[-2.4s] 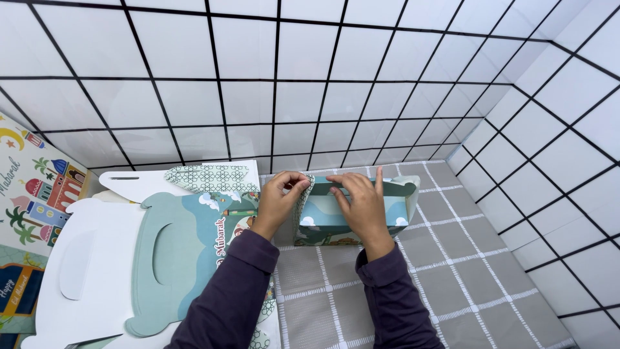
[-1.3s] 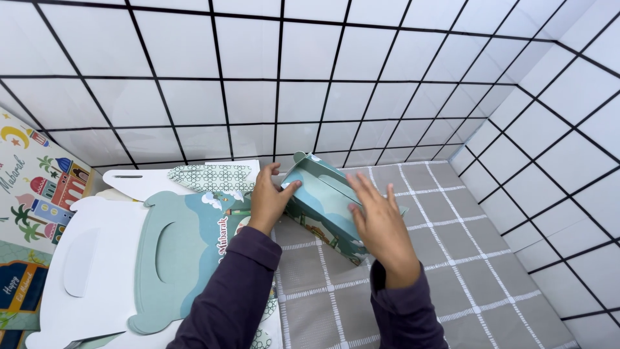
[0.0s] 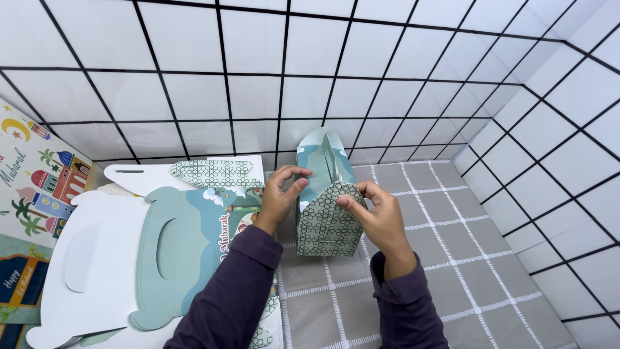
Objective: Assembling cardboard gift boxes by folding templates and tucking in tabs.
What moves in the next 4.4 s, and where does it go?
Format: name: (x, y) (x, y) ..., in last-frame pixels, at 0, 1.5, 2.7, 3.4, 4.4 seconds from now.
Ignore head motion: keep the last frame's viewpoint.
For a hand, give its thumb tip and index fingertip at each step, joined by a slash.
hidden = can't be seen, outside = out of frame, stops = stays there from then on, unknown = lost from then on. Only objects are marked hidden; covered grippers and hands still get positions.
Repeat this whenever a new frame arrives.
teal gable gift box: (327, 199) (329, 201) (332, 206) (332, 210) (342, 200)
left hand: (308, 175)/(311, 171) (337, 181)/(339, 181) (343, 189)/(348, 175) (339, 185)/(349, 155) (331, 185)/(331, 184)
right hand: (338, 200)/(345, 198) (353, 185)/(350, 186) (356, 185)/(352, 187) (351, 188)/(348, 191) (337, 194)/(343, 196)

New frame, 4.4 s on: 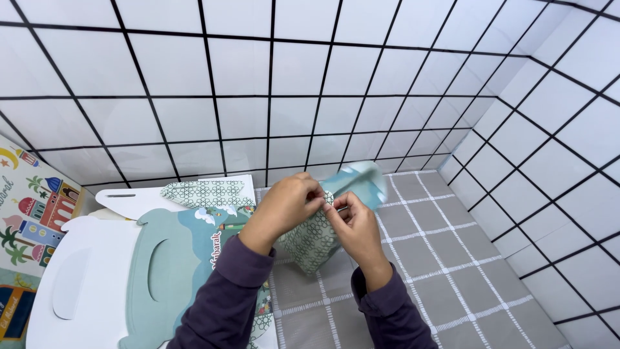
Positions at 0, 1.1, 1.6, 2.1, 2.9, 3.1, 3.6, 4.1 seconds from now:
teal gable gift box: (331, 215) (349, 214) (357, 210) (362, 207) (360, 197) (360, 197) (384, 189) (432, 188)
left hand: (319, 200)/(320, 200) (310, 199)/(312, 186) (325, 198)/(325, 192) (330, 195)/(328, 192) (306, 195)/(299, 181) (296, 189)/(292, 181) (254, 176)/(251, 172) (243, 175)/(245, 173)
right hand: (326, 209)/(332, 211) (319, 207)/(323, 201) (331, 198)/(333, 195) (335, 197)/(337, 200) (303, 205)/(323, 177) (291, 224)/(292, 200) (312, 213)/(322, 193) (396, 203)/(427, 210)

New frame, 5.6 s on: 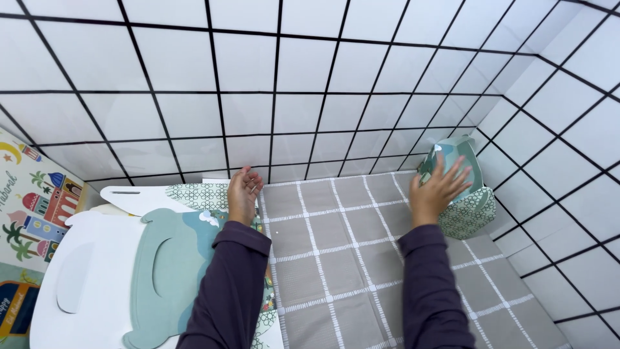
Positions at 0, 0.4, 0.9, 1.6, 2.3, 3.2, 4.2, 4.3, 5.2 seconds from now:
teal gable gift box: (457, 191) (446, 186) (423, 187) (407, 198) (462, 189) (458, 197) stops
flat teal and white box template: (189, 271) (189, 271) (189, 271) (189, 271) (189, 271) (189, 271) (198, 273) (196, 272) (203, 283)
left hand: (244, 170)/(249, 168) (243, 172)/(249, 168) (243, 171)/(249, 168) (243, 171)/(249, 168) (243, 171)/(250, 168) (236, 174)/(234, 172) (157, 262)/(134, 250) (154, 267)/(134, 254) (190, 255)/(183, 213)
right hand: (420, 177)/(441, 155) (469, 180)/(472, 170) (419, 198)/(408, 179) (372, 222)/(366, 200) (414, 201)/(420, 187) (270, 228)/(274, 214) (252, 247)/(259, 241) (252, 248)/(259, 226) (272, 266)/(264, 234)

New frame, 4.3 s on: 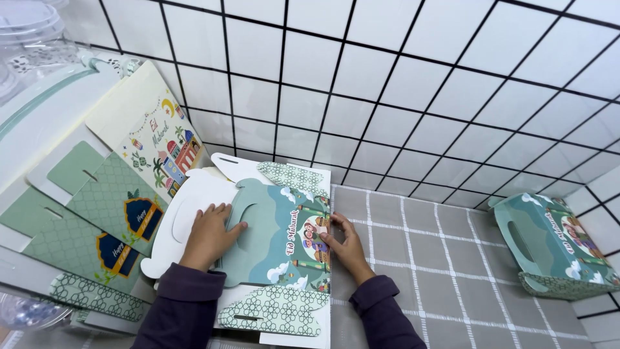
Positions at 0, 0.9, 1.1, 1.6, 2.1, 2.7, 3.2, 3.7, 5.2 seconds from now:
flat teal and white box template: (276, 238) (304, 239) (321, 269) (316, 257) (304, 248) (301, 252) stops
left hand: (244, 222)/(230, 208) (291, 215)/(288, 181) (333, 229)/(347, 194) (328, 211)/(332, 178) (323, 251)/(308, 212) (319, 247)/(312, 221) (322, 246)/(303, 214) (315, 226)/(303, 202) (295, 275)/(280, 235)
right hand: (321, 235)/(330, 218) (347, 252)/(342, 223) (403, 263)/(388, 215) (454, 252)/(433, 218) (429, 260)/(432, 229) (394, 255)/(412, 251) (398, 256)/(413, 251) (399, 263)/(409, 257) (360, 245)/(375, 229)

